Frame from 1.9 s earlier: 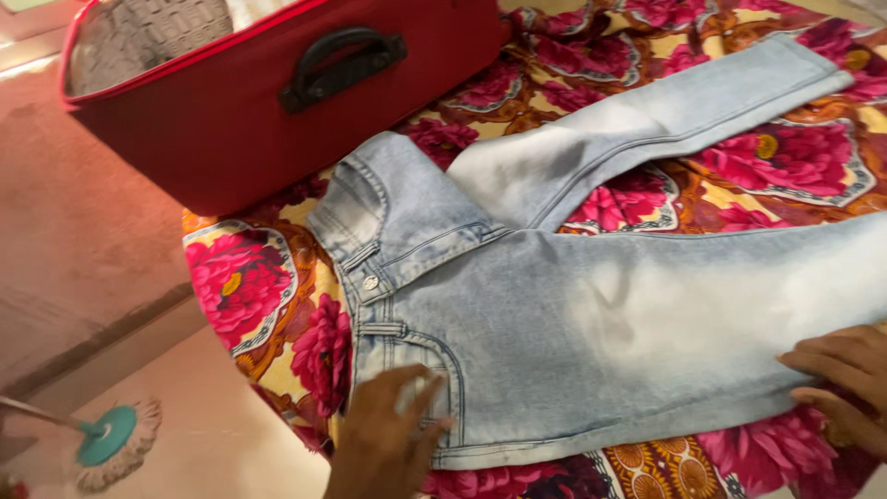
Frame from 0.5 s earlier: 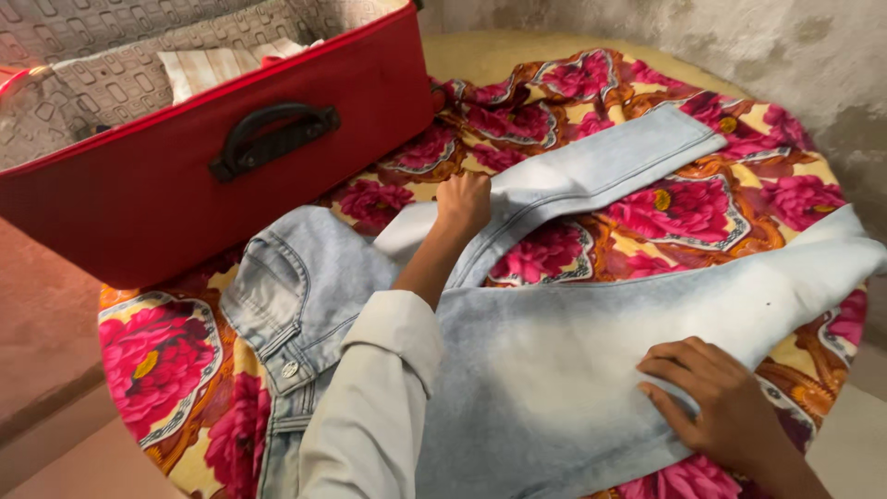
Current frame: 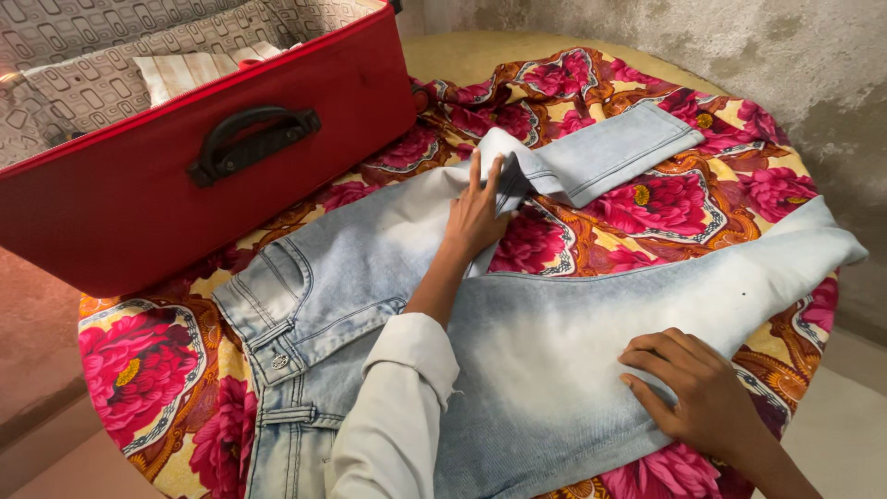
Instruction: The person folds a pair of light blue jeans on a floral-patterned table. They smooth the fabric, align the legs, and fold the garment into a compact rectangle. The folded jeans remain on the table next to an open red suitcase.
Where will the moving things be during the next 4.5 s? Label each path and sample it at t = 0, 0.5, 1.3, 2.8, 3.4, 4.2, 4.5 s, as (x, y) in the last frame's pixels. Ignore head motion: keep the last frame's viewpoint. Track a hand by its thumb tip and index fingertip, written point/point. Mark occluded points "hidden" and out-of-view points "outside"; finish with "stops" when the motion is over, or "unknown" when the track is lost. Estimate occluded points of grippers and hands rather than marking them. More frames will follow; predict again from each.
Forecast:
light blue jeans: (464, 284) (469, 265) (465, 265) (451, 262) (477, 280) (481, 288) (480, 301)
left hand: (513, 217)/(497, 158) (424, 239)/(399, 208) (414, 240)/(390, 214) (414, 247)/(390, 222) stops
right hand: (633, 383)/(630, 363) (632, 364)/(632, 345) (599, 154)/(618, 141) (441, 229)/(433, 223) (707, 92)/(726, 59) (602, 171)/(595, 150) (582, 141)/(578, 134)

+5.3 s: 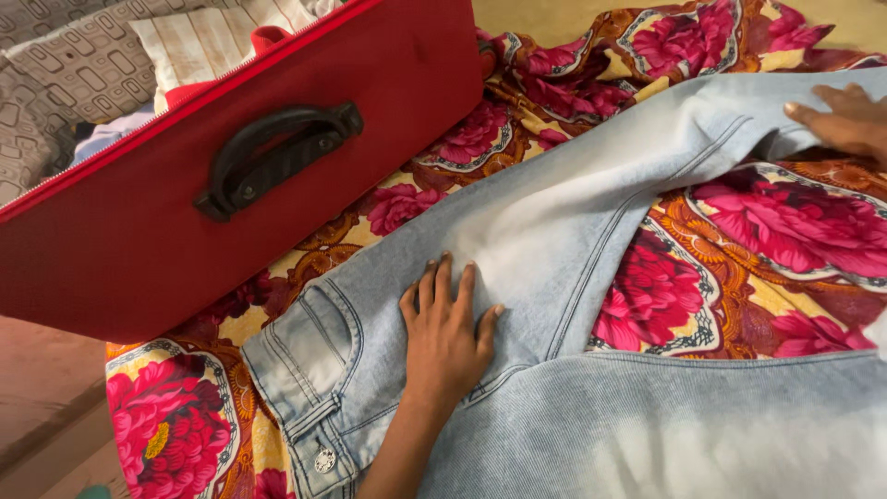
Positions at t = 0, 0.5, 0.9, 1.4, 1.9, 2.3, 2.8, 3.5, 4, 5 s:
light blue jeans: (561, 359) (551, 382) (558, 378) (580, 422) stops
left hand: (498, 309)/(467, 266) (498, 321)/(471, 276) (506, 321)/(479, 275) (520, 321)/(492, 269) (511, 346)/(494, 293) outside/(485, 418) outside outside outside (853, 449)/(793, 389)
right hand: (782, 104)/(815, 80) (815, 93)/(831, 65) (716, 129)/(746, 105) (757, 234)/(769, 187) outside outside/(873, 455) outside outside outside outside

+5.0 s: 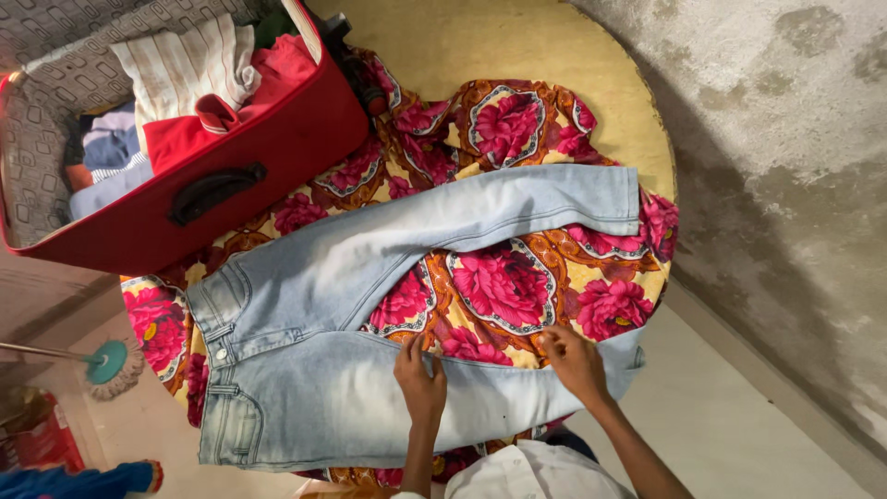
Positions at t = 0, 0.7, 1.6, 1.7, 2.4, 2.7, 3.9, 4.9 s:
light blue jeans: (349, 333) (349, 321) (369, 317) (362, 310) (375, 309) (372, 309) (376, 324) (366, 319)
floral tablecloth: (396, 305) (396, 305) (396, 305) (426, 281) (483, 239) (482, 238) (478, 254) (488, 237)
left hand: (435, 355)/(421, 332) (535, 241)/(517, 227) (634, 196)/(620, 168) (651, 194)/(632, 165) (647, 182)/(640, 165) (651, 172)/(645, 151) (622, 226)/(601, 206) (523, 285)/(516, 277)
right hand: (543, 333)/(546, 324) (620, 208)/(631, 187) (611, 136)/(611, 119) (590, 141)/(586, 124) (633, 70)/(638, 55) (635, 76)/(643, 50) (565, 74)/(560, 65) (567, 214)/(558, 210)

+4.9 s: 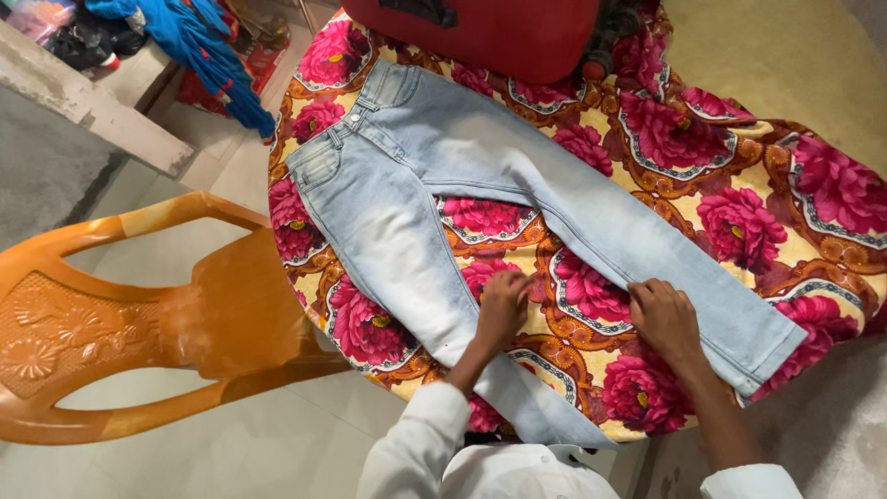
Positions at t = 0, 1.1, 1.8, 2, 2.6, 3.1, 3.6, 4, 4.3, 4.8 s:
left hand: (526, 295)/(529, 284) (488, 188)/(497, 183) (474, 182)/(478, 177) (467, 186)/(475, 180) (465, 191)/(474, 184) (465, 191)/(475, 182) (455, 197)/(465, 186) (454, 207)/(467, 180) (458, 208)/(465, 180) (549, 195)/(559, 178)
right hand: (632, 300)/(631, 289) (701, 334)/(712, 306) (735, 354)/(743, 338) (734, 354)/(742, 338) (758, 315)/(782, 322) (753, 312)/(769, 316) (762, 304)/(784, 293) (769, 317)/(839, 285) (796, 311)/(856, 286) (715, 265)/(720, 254)

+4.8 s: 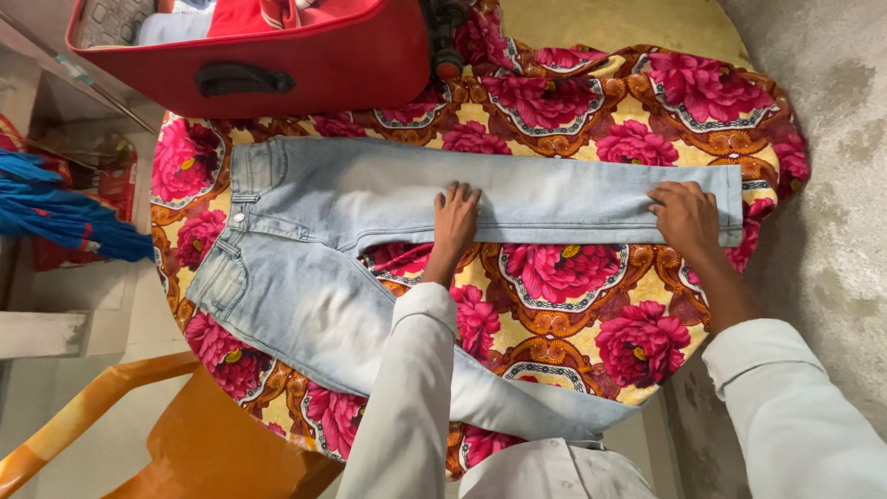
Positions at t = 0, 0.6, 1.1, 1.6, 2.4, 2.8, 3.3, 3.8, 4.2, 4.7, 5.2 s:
light blue jeans: (348, 249) (351, 247) (350, 253) (357, 254) (366, 240) (354, 256) (358, 268) (368, 264) (364, 270) (320, 271) (321, 257)
left hand: (474, 211)/(475, 191) (468, 183)/(471, 183) (471, 197)/(479, 187) (508, 199)/(519, 185) (470, 375)/(478, 353) (460, 366)/(464, 352) (462, 367)/(458, 346) (487, 431)/(476, 404) (463, 439)/(453, 416) (308, 361)/(290, 334) (257, 301)/(255, 289)
right hand: (652, 208)/(651, 195) (664, 198)/(658, 192) (605, 205)/(602, 200) (617, 208)/(609, 199) (535, 421)/(543, 404) (542, 438)/(551, 405) (577, 431)/(589, 407) (586, 407)/(590, 384) (597, 420)/(600, 400) (460, 402)/(468, 374) (349, 361)/(355, 345)

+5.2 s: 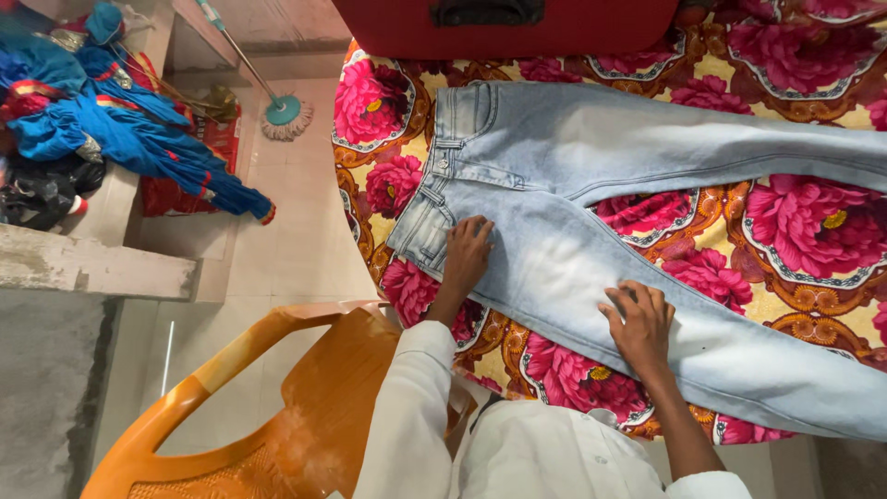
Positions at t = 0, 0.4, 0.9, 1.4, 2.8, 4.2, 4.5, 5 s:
left hand: (489, 245)/(490, 232) (482, 223)/(483, 222) (480, 205)/(483, 201) (495, 158)/(493, 148) (501, 100)/(500, 75) (439, 97)/(415, 72) (441, 118)/(419, 89) (419, 226)/(402, 213)
right hand: (602, 311)/(608, 294) (610, 301)/(612, 295) (561, 281)/(577, 247) (559, 244)/(566, 226) (555, 248)/(562, 233) (559, 247)/(567, 233) (560, 250)/(568, 238) (566, 240)/(573, 231)

